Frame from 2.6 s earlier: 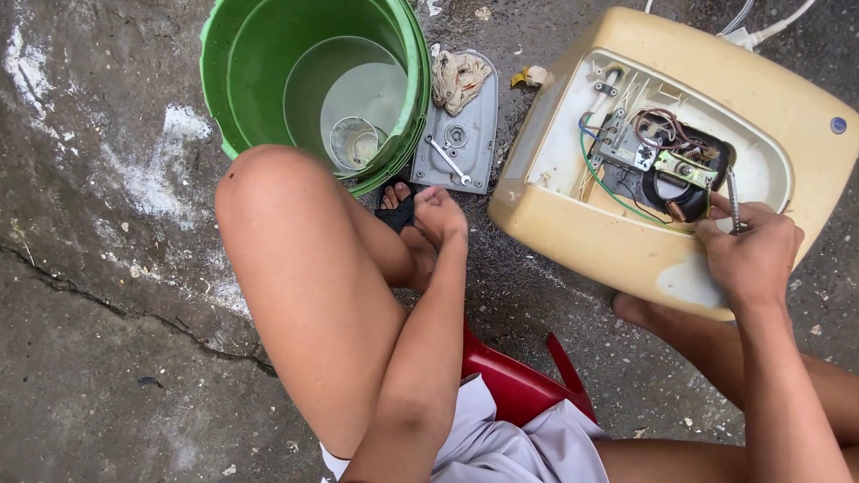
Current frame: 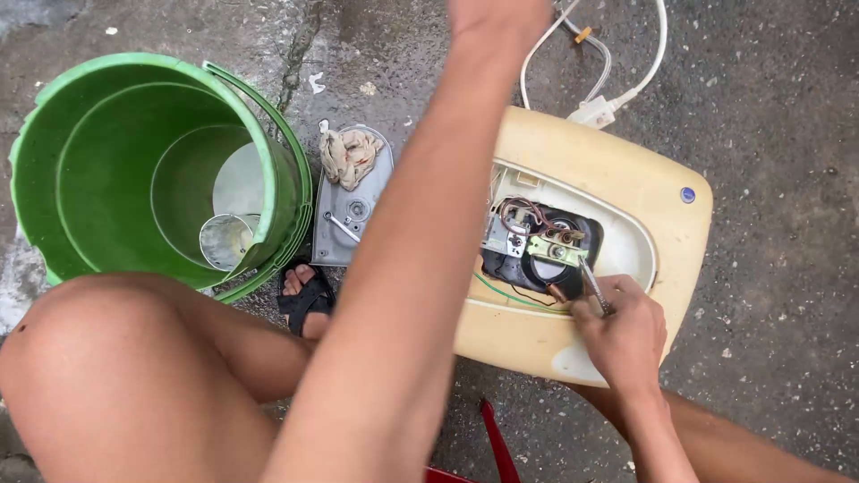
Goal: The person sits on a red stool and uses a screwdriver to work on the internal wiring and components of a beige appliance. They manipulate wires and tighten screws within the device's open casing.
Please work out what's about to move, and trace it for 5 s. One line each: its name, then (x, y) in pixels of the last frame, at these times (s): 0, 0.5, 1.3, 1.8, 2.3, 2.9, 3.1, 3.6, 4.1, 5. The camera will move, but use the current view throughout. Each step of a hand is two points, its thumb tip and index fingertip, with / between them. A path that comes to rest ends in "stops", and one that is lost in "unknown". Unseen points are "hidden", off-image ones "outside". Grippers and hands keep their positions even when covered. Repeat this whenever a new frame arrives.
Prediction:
screwdriver with grey and dark blue handle: (603, 303) (614, 307) (629, 310) (631, 313) (634, 312) (635, 307) (634, 308) (627, 307) (609, 304) (616, 319)
stained beige rag: (349, 156) (349, 156) (349, 156) (355, 141) (356, 146) (407, 136) (397, 144) (391, 149) (393, 158) (398, 180)
small metal clip with screw: hidden hidden hidden hidden hidden hidden hidden hidden (439, 121) (623, 259)
left hand: (479, 16)/(485, 8) (355, 239)/(356, 233) (358, 220)/(353, 217) (373, 155)/(370, 161) (382, 149)/(376, 151) (407, 152)/(413, 151) (406, 168)/(410, 165) (396, 162)/(391, 165) (442, 125)/(439, 115) (620, 267)/(615, 245)
right hand: (583, 302)/(585, 299) (587, 302)/(594, 292) (587, 295)/(610, 279) (597, 300)/(611, 282) (591, 296)/(614, 286) (591, 294)/(611, 282) (593, 292)/(613, 294) (594, 297)/(605, 290) (597, 302)/(591, 285) (600, 308)/(594, 270)

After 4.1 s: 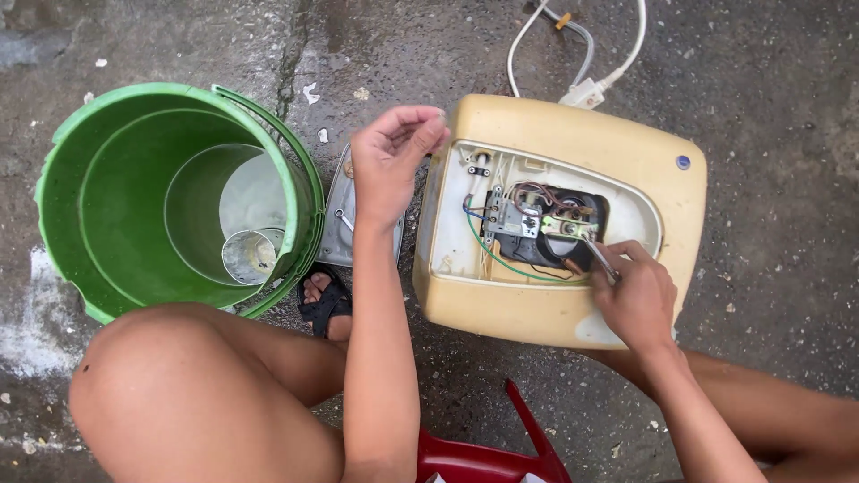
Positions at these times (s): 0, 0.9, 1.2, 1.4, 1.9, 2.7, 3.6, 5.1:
screwdriver with grey and dark blue handle: (613, 274) (622, 286) (630, 290) (656, 292) (849, 357) (728, 330) (737, 318) (650, 266)
small metal clip with screw: (442, 121) (627, 225) (613, 220) (603, 219) (697, 324) (649, 324) (686, 277) (607, 236)
left hand: (446, 123)/(440, 115) (626, 233)/(618, 214) (614, 226)/(625, 210) (605, 224)/(621, 207) (694, 333)/(695, 312) (659, 355)/(680, 298) (696, 294)/(656, 274) (591, 276)/(579, 290)
right hand: (602, 273)/(595, 258) (606, 278)/(597, 243) (611, 278)/(608, 243) (624, 277)/(639, 241) (762, 315)/(754, 302) (654, 319)/(656, 316) (700, 278)/(689, 278) (620, 237)/(613, 238)

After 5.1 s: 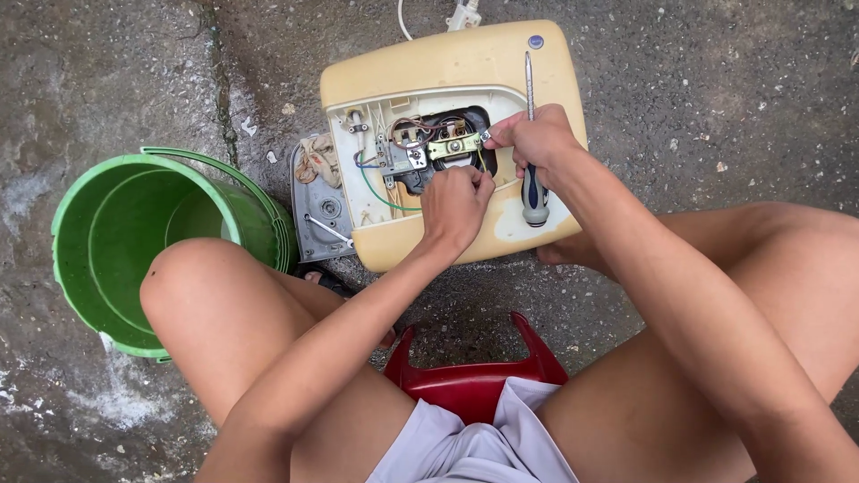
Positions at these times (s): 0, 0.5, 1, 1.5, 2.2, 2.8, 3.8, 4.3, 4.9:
screwdriver with grey and dark blue handle: (533, 148) (523, 152) (521, 151) (527, 146) (560, 168) (565, 161) (507, 169) (538, 148) (517, 156)
small metal clip with screw: (485, 137) (477, 140) (475, 139) (481, 136) (506, 160) (520, 137) (457, 136) (380, 104) (369, 132)
yellow wire with fork terminal: (481, 161) (479, 163) (477, 160) (479, 156) (475, 179) (469, 158) (408, 164) (354, 137) (340, 159)
left hand: (483, 178)/(482, 195) (481, 178)/(478, 197) (481, 167)/(471, 172) (486, 165)/(484, 174) (489, 187)/(481, 175) (478, 170)/(472, 162) (453, 147)/(452, 142) (375, 108)/(389, 112) (368, 143)/(374, 147)
right hand: (495, 132)/(491, 136) (487, 136)/(483, 139) (486, 140)/(483, 137) (486, 135)/(489, 138) (510, 159)/(514, 156) (527, 134)/(524, 141) (466, 140)/(467, 141) (504, 153)/(507, 142) (500, 156)/(489, 146)

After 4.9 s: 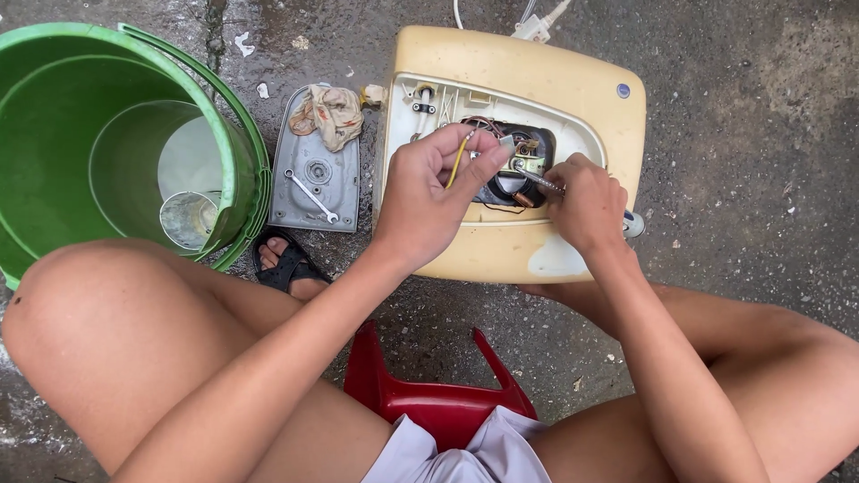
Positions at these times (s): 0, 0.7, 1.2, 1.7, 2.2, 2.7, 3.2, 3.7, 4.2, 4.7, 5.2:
screwdriver with grey and dark blue handle: (574, 199) (620, 233) (608, 240) (603, 246) (600, 244) (603, 236) (618, 243) (656, 235) (618, 233) (607, 234) (601, 234)
small metal clip with screw: (507, 144) (524, 204) (528, 204) (539, 202) (536, 202) (539, 212) (559, 197) (602, 199) (565, 199) (541, 201) (530, 215)
yellow wire with fork terminal: (458, 160) (479, 200) (477, 199) (489, 202) (490, 207) (495, 213) (508, 218) (540, 209) (533, 219) (523, 219) (519, 222)
left hand: (505, 156)/(501, 160) (520, 213)/(515, 214) (527, 215)/(522, 202) (530, 216)/(530, 207) (517, 214)/(522, 210) (525, 216)/(530, 214) (541, 209)/(547, 205) (551, 214)/(561, 241) (548, 225)/(541, 261) (537, 222)/(525, 264) (525, 226)/(505, 270)
right hand: (557, 192)/(547, 179) (548, 205)/(559, 196) (549, 202)/(555, 191) (546, 207)/(556, 197) (539, 211)/(548, 201) (538, 218)/(549, 201) (559, 207)/(563, 201) (609, 207)/(595, 201) (575, 200)/(560, 197) (548, 206)/(547, 204) (534, 219)/(538, 220)

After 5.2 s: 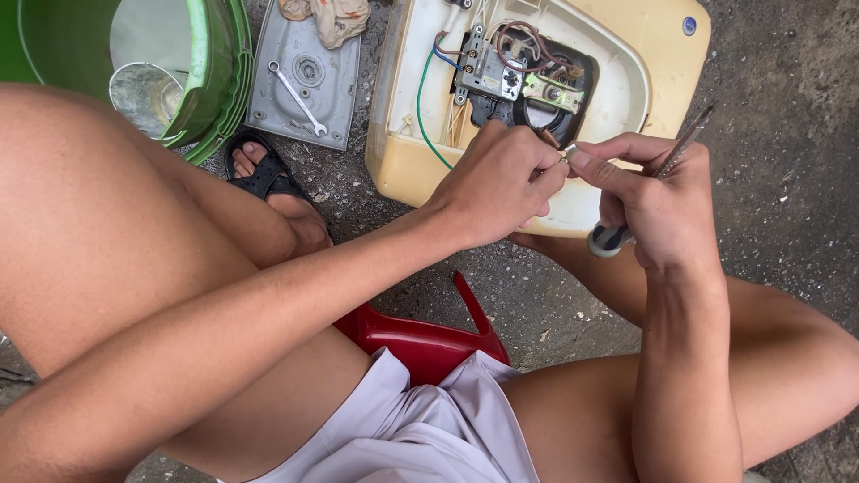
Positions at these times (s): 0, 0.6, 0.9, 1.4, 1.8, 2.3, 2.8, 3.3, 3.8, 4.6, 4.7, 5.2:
screwdriver with grey and dark blue handle: (650, 185) (650, 131) (640, 108) (628, 100) (638, 97) (622, 105) (632, 106) (628, 107) (626, 110) (622, 112) (620, 113) (613, 117)
small metal clip with screw: (570, 152) (587, 122) (584, 101) (575, 99) stops
yellow wire with fork terminal: (558, 158) (567, 162) (573, 141) (568, 132) (566, 131) (569, 118) (572, 113) (570, 110) (569, 111) hidden hidden hidden
left hand: (565, 163)/(533, 212) (580, 117)/(578, 126) (564, 107)/(568, 120) (558, 158)/(535, 170) (554, 154)/(544, 155) (541, 153)/(547, 156) (543, 149)/(550, 147) (560, 151)/(552, 139) (554, 146)/(552, 138) (535, 135)/(549, 143) (535, 137)/(550, 141) (542, 126)/(550, 137)
right hand: (574, 157)/(578, 159) (593, 131)/(594, 124) (587, 105)/(591, 101) (575, 106)/(580, 92) (578, 103)/(585, 98) (587, 102)/(588, 102) (584, 98)/(587, 97) (582, 98)/(581, 96) (580, 97)/(583, 95) (582, 97)/(576, 93) stops

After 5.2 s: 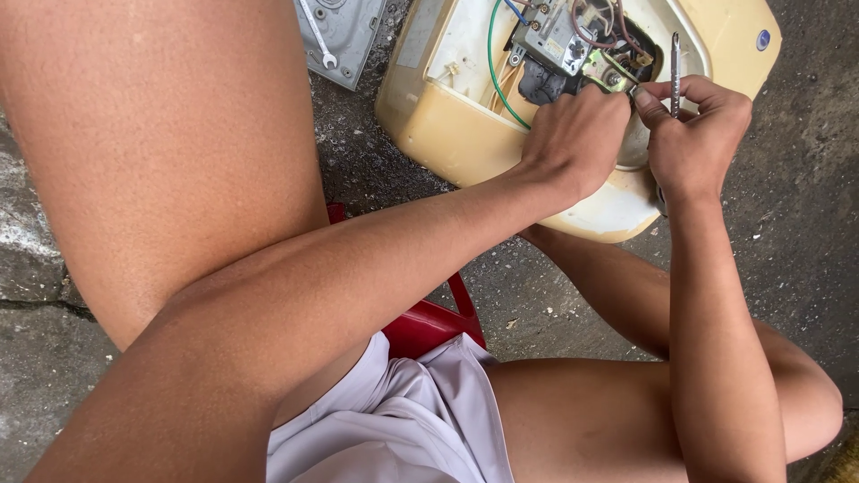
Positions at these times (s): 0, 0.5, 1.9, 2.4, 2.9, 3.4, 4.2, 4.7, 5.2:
screwdriver with grey and dark blue handle: (672, 123) (677, 121) (675, 131) (682, 116) (693, 107) (696, 100) (701, 125) (769, 186) (795, 236)
left hand: (596, 116)/(601, 130) (595, 119)/(596, 136) (600, 129)/(606, 139) (588, 126)/(603, 138) (616, 94)/(619, 101) (618, 102)/(618, 101) (642, 104)/(624, 98) stops
right hand: (639, 94)/(641, 86) (641, 93)/(644, 82) (637, 96)/(641, 93) (649, 96)/(641, 91) (640, 93)/(645, 87) (645, 98)/(641, 91) (655, 102)/(647, 98) outside/(820, 106) outside/(787, 187)

